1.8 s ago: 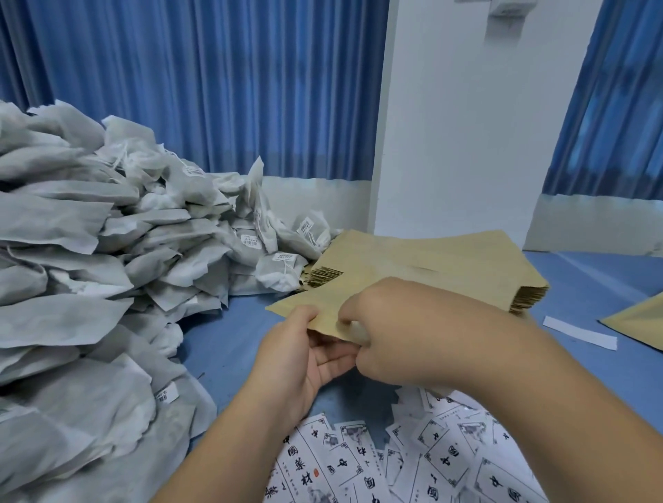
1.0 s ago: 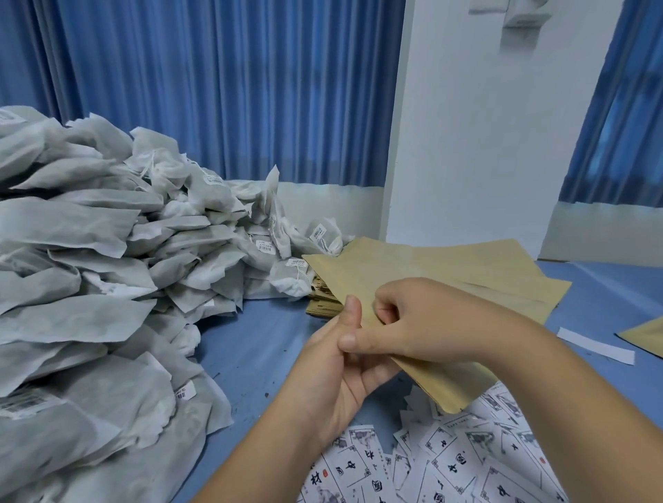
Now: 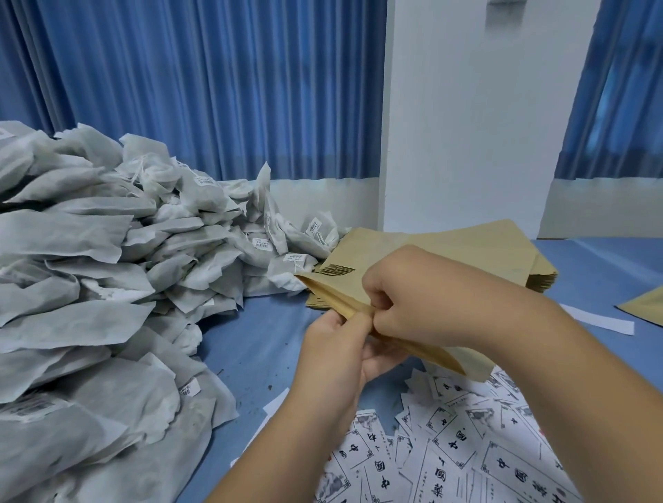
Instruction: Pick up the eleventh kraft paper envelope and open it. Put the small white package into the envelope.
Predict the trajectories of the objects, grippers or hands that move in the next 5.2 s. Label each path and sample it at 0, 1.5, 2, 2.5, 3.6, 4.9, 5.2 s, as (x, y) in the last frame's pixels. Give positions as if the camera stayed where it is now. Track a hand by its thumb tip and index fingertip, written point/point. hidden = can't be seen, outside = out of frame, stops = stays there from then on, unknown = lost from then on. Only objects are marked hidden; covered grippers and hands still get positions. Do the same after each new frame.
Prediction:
kraft paper envelope: (425, 306) (388, 294) (415, 285) (428, 274) (426, 268) (434, 272) (437, 272)
small white package: (64, 235) (64, 235) (64, 235) (64, 235) (87, 226) (318, 329) (337, 296)
right hand: (378, 310)/(392, 313) (322, 329)/(313, 336) (353, 279)/(359, 288) (384, 260)/(358, 260) (372, 277)/(359, 281) (377, 266)/(351, 256) (379, 263)/(350, 254)

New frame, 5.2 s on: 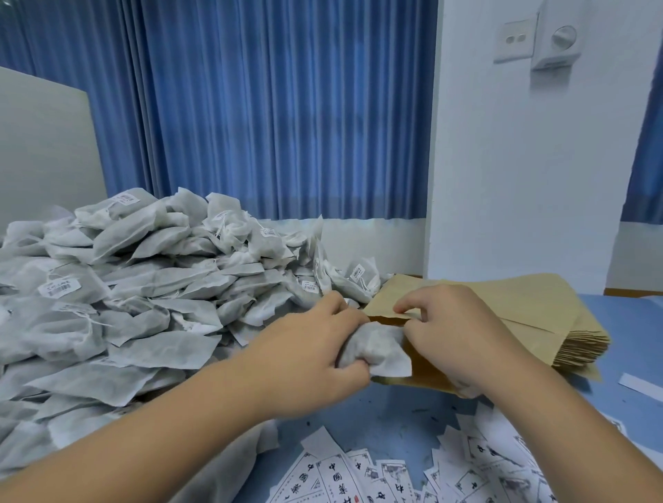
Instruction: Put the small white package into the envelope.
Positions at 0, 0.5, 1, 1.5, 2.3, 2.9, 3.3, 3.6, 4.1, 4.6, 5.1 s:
kraft paper envelope: (466, 332) (462, 333) (447, 329) (434, 328) (417, 317) (414, 319) (416, 320) (421, 323) (430, 324) (419, 324) (426, 323)
small white package: (368, 349) (398, 329) (418, 355) (401, 339) (385, 326) (384, 330) (390, 330) (404, 329) hidden hidden hidden
small white package: (230, 228) (230, 228) (230, 228) (230, 228) (243, 234) (245, 236) (278, 214) (309, 255) (397, 345) (425, 349) (406, 344)
left hand: (376, 360)/(378, 331) (412, 336)/(394, 320) (444, 398)/(431, 343) (377, 325)/(376, 315) (282, 243)/(264, 228) (245, 234)/(250, 227) (258, 214)/(263, 225) (281, 263)/(297, 267) (363, 342)/(378, 333) (411, 342)/(408, 342) (386, 332)/(395, 332)
right hand: (412, 319)/(386, 308) (415, 307)/(386, 302) (419, 293)/(389, 288) (414, 294)/(389, 279) (397, 311)/(378, 293) (394, 319)/(377, 303) (402, 313)/(384, 300) (421, 310)/(398, 297) (431, 305)/(404, 296) (413, 298)/(396, 297) (417, 303)/(398, 293)

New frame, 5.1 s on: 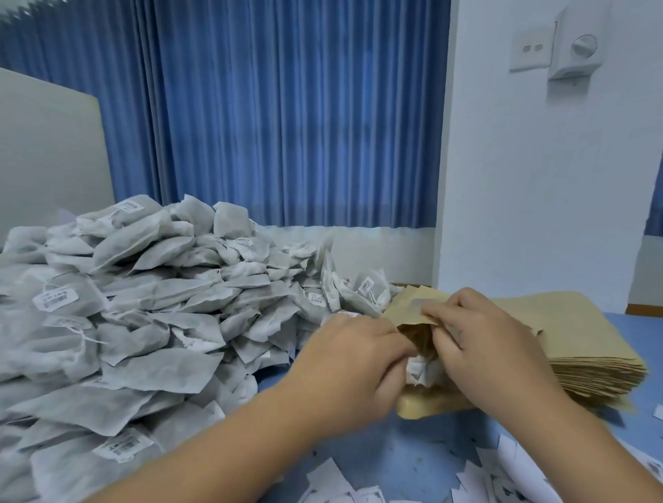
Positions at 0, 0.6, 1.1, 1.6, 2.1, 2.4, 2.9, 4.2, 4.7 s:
kraft paper envelope: (445, 347) (440, 346) (445, 346) (440, 345) (439, 347) (441, 347) (459, 354) (480, 330) (485, 365)
small white package: hidden (403, 344) (409, 340) (416, 339) hidden hidden hidden hidden hidden
small white package: (423, 370) (418, 370) (429, 371) hidden hidden hidden (473, 375) hidden hidden
small white package: (207, 299) (216, 297) (345, 327) (455, 391) (452, 370) (445, 364) (453, 344) hidden (502, 376)
left hand: (403, 358)/(412, 357) (258, 295)/(252, 294) (338, 358)/(350, 306) (446, 450)/(420, 442) (429, 400)/(429, 392) (439, 373)/(438, 366) (423, 344)/(430, 308) (433, 342)/(466, 302) (420, 345)/(454, 316)
right hand: (435, 324)/(414, 312) (429, 327)/(410, 318) (438, 319)/(418, 312) (444, 313)/(421, 307) (444, 315)/(419, 303) (446, 311)/(419, 297) (471, 297)/(445, 287) (461, 377)/(449, 342) (536, 484)/(491, 469)

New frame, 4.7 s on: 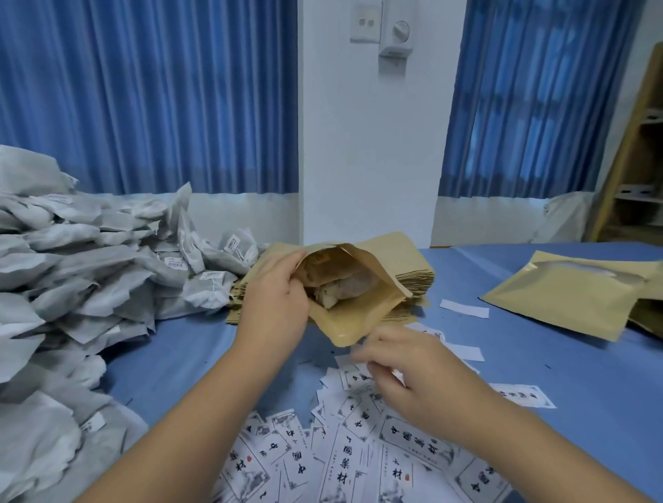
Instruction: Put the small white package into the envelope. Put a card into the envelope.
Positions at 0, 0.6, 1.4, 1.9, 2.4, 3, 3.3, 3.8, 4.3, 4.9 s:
kraft paper envelope: (337, 288) (345, 293) (339, 287) (340, 286) (343, 280) (344, 279) (342, 287) (354, 296) (344, 285) (338, 296)
small white package: (344, 285) (351, 292) (347, 293) (338, 299) (340, 296) (343, 292) (344, 289) (352, 296) hidden hidden
printed white card: hidden (364, 430) (360, 318) (347, 317) (348, 316) (349, 315) (350, 314) (356, 319) hidden hidden
left hand: (285, 281)/(311, 253) (298, 287)/(330, 264) (310, 286)/(329, 258) (313, 287)/(332, 258) (323, 284)/(341, 264) (321, 284)/(338, 266) (308, 280)/(322, 259) (315, 305)/(363, 251) (402, 356)/(364, 350) (259, 367)/(282, 365)
right hand: (370, 360)/(342, 361) (375, 419)/(333, 416) (376, 321)/(379, 322) (364, 308)/(363, 316) (351, 307)/(353, 317) (350, 315)/(351, 320) (361, 333)/(369, 305) (392, 339)/(381, 307) (397, 341)/(401, 338) (392, 339)/(393, 342)

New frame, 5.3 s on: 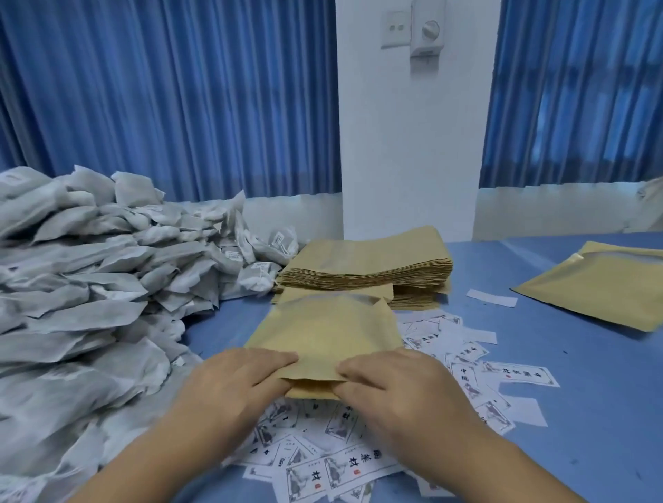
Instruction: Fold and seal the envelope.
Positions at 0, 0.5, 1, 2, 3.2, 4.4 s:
kraft paper envelope: (326, 337) (331, 358) (330, 357) (324, 359) (341, 345) (344, 346)
left hand: (277, 362)/(292, 374) (291, 435)/(319, 406) (265, 439)/(267, 434) (232, 400)/(228, 406) (328, 416)/(315, 409) (284, 389)/(273, 395)
right hand: (348, 397)/(342, 391) (358, 437)/(349, 430) (363, 414)/(361, 428) (393, 414)/(387, 410) (384, 404)/(385, 415) (411, 374)/(410, 377)

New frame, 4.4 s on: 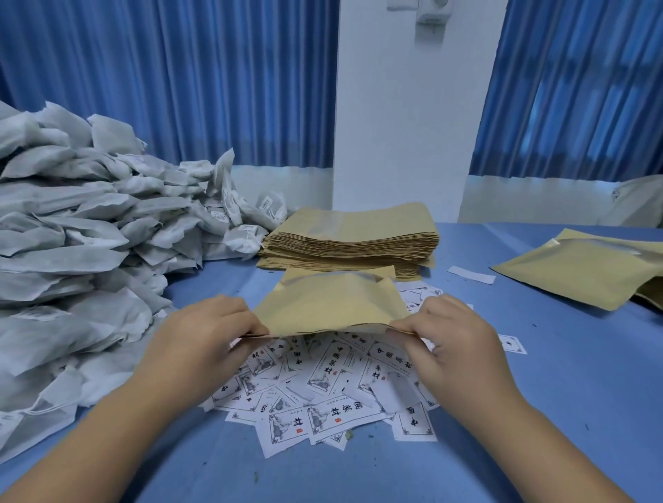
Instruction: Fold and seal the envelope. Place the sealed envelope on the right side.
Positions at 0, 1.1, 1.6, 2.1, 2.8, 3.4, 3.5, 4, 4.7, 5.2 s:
kraft paper envelope: (331, 303) (417, 312) (645, 248) outside outside hidden hidden hidden hidden hidden
kraft paper envelope: (354, 223) (354, 223) (354, 223) (354, 223) (354, 223) (354, 223) (350, 223) (355, 227) (380, 259) (353, 274)
left hand: (270, 338)/(259, 344) (340, 329)/(346, 310) (542, 249)/(552, 255) (627, 273)/(625, 271) (367, 249)/(378, 246) (285, 299)/(295, 297) (285, 298)/(295, 296) (286, 294)/(295, 289) (270, 225)/(328, 236) (282, 254)/(302, 251)
right hand: (394, 331)/(393, 333) (477, 390)/(460, 337) outside outside (445, 258)/(441, 260) (387, 244)/(381, 211) (402, 250)/(393, 217) (434, 235)/(405, 221) (277, 207)/(304, 234) (255, 261)/(260, 245)

